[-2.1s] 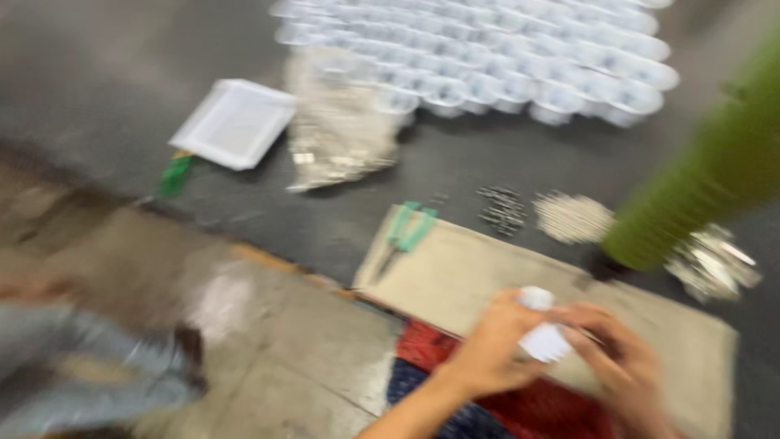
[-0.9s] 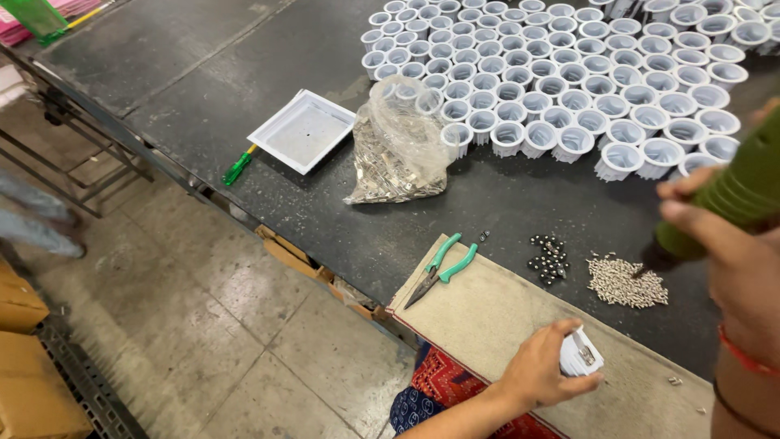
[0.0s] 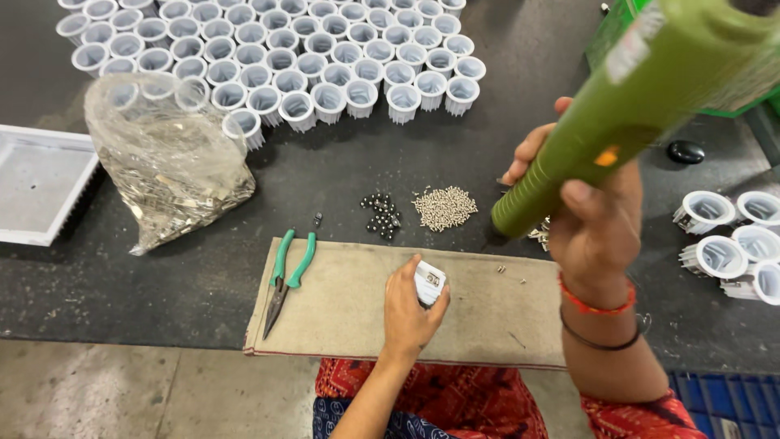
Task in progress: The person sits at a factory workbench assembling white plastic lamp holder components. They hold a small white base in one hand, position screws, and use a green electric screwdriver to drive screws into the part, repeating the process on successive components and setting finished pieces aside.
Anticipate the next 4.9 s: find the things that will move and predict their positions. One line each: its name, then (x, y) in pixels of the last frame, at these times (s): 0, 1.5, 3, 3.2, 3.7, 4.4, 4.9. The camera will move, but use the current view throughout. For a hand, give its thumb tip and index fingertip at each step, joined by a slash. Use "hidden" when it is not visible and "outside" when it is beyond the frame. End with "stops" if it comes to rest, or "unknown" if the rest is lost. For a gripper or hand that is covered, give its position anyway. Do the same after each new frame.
green electric screwdriver: (609, 116) (565, 212) (547, 223) (548, 223) (543, 215) (535, 202) (542, 206)
right hand: (582, 187)/(568, 121) (604, 253)/(517, 212) (614, 267)/(528, 218) (614, 264)/(526, 218) (609, 246)/(516, 214) (594, 234)/(512, 205) (537, 243)/(504, 193)

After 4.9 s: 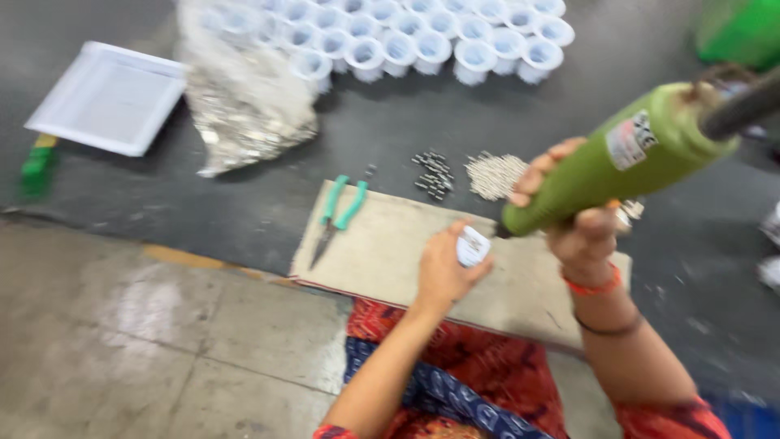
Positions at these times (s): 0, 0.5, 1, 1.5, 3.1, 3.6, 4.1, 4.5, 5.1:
green electric screwdriver: (603, 165) (536, 18) stops
white plastic lamp holder: (472, 246) (472, 273) (482, 290) (479, 286) (735, 255) (770, 277) (768, 267) stops
white plastic lamp holder: hidden hidden hidden hidden hidden (619, 35) (619, 35) (619, 35) (556, 58)
left hand: (489, 261)/(467, 221) (492, 283)/(457, 232) (497, 305)/(482, 250) (494, 298)/(480, 248) (442, 325)/(430, 322) (449, 335)/(434, 331) (454, 357)/(451, 348) (442, 182)/(447, 164) (472, 86)/(467, 87)
right hand: (587, 214)/(560, 159) (495, 269)/(497, 250) (498, 300)/(499, 280) (494, 293)/(499, 282) (711, 246)/(734, 248) (728, 266)/(755, 282) (712, 272)/(768, 280) (599, 259)/(621, 252) (607, 258)/(616, 256)

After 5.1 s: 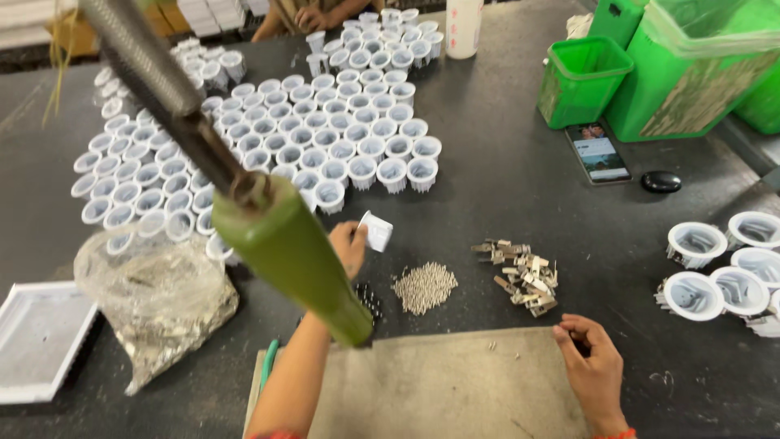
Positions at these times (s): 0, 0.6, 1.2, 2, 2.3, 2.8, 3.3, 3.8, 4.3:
green electric screwdriver: (292, 256) (292, 256) (406, 269) (449, 270) (417, 283) (412, 282) (407, 277) (414, 282) (476, 282)
white plastic lamp holder: (375, 232) outside outside (386, 404) (395, 425) (415, 425) (421, 420) (419, 422) (407, 419)
left hand: (367, 217)/(364, 218) (413, 408)/(377, 378) (432, 405)/(388, 365) (391, 392)/(381, 375) (391, 420)/(373, 378) (423, 413)/(387, 373) (433, 414)/(402, 377) (433, 415)/(398, 375) (441, 411)/(407, 374)
right hand: (558, 329)/(566, 323) (517, 335)/(520, 324) (355, 335)/(362, 299) (404, 340)/(418, 330) (389, 357)/(404, 335) (393, 365)/(407, 331) (386, 363)/(402, 335) (388, 370)/(403, 337) (416, 348)/(426, 328)

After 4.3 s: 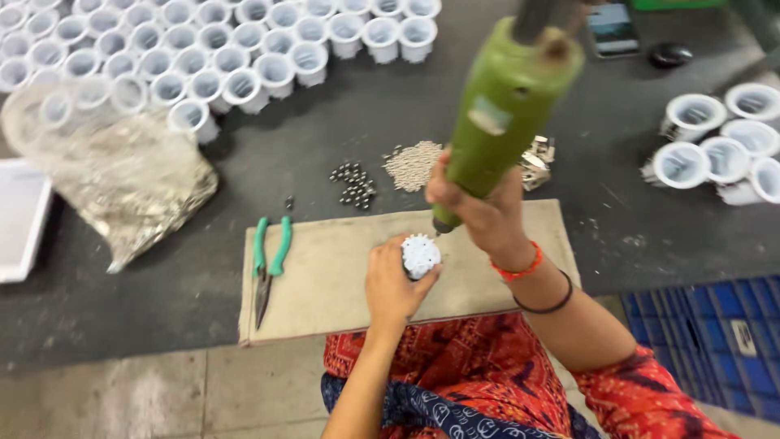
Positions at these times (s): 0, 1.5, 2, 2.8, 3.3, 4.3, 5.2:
green electric screwdriver: (500, 116) (506, 161) (503, 155) (473, 149) (532, 124) (533, 121) (533, 129)
left hand: (438, 267)/(407, 237) (442, 262)/(405, 234) (443, 261)/(405, 235) (383, 247)/(381, 225) (348, 184)/(343, 179) (397, 234)/(395, 226) (421, 261)/(424, 250)
right hand: (432, 187)/(441, 171) (419, 207)/(434, 187) (416, 209)/(433, 180) (410, 210)/(420, 185) (456, 196)/(466, 171) (450, 198)/(463, 167) (436, 199)/(451, 172)

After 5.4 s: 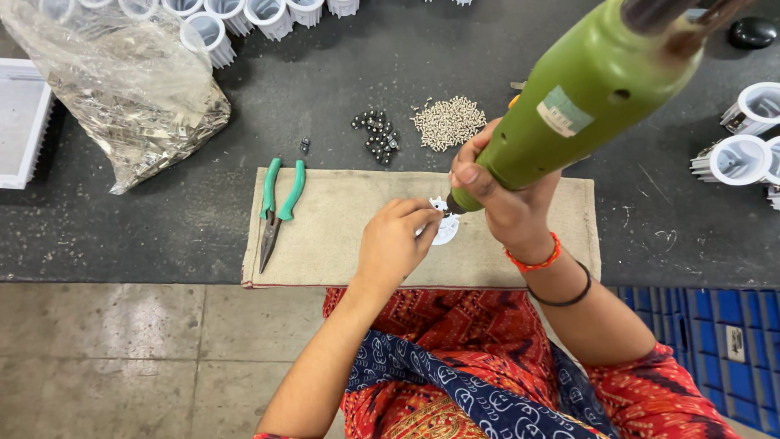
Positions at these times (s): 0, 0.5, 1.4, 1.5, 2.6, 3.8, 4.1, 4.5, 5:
green electric screwdriver: (567, 107) (562, 120) (575, 103) (576, 101) (589, 102) (592, 114) (579, 118) (527, 75) (593, 35)
left hand: (436, 224)/(437, 218) (436, 222)/(436, 216) (437, 222)/(435, 215) (437, 222)/(435, 215) (452, 243)/(432, 203) (448, 235)/(423, 199) (446, 236)/(423, 200) (457, 241)/(427, 201) (433, 250)/(420, 204)
right hand: (462, 167)/(496, 120) (449, 173)/(471, 148) (455, 170)/(473, 144) (455, 170)/(476, 144) (460, 165)/(481, 137) (465, 164)/(485, 146) (452, 174)/(471, 149) (438, 157)/(452, 133) (528, 88)/(533, 71)

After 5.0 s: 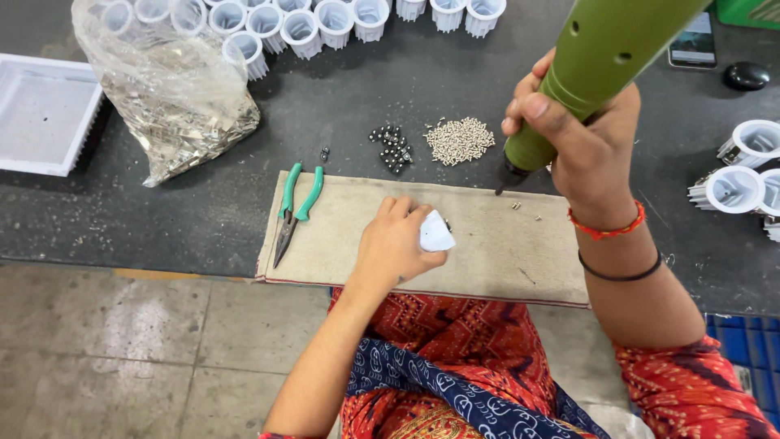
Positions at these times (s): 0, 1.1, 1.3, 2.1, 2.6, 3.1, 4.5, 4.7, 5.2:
green electric screwdriver: (591, 61) (568, 139) (564, 143) (513, 38) (439, 33) stops
white plastic lamp holder: (435, 233) (444, 243) (445, 243) (432, 230) (424, 224) stops
flat metal clip: hidden hidden hidden hidden hidden (482, 218) (427, 221) stops
left hand: (438, 256)/(427, 212) (447, 256)/(435, 231) (447, 257)/(436, 233) (448, 246)/(427, 215) (436, 238)/(416, 192) (442, 230)/(410, 189) (436, 240)/(421, 196) stops
right hand: (531, 99)/(536, 85) (473, 191)/(484, 167) (473, 192)/(484, 170) (458, 179)/(470, 127) (535, 128)/(539, 114) (477, 225)/(484, 215) (432, 234)/(435, 217) stops

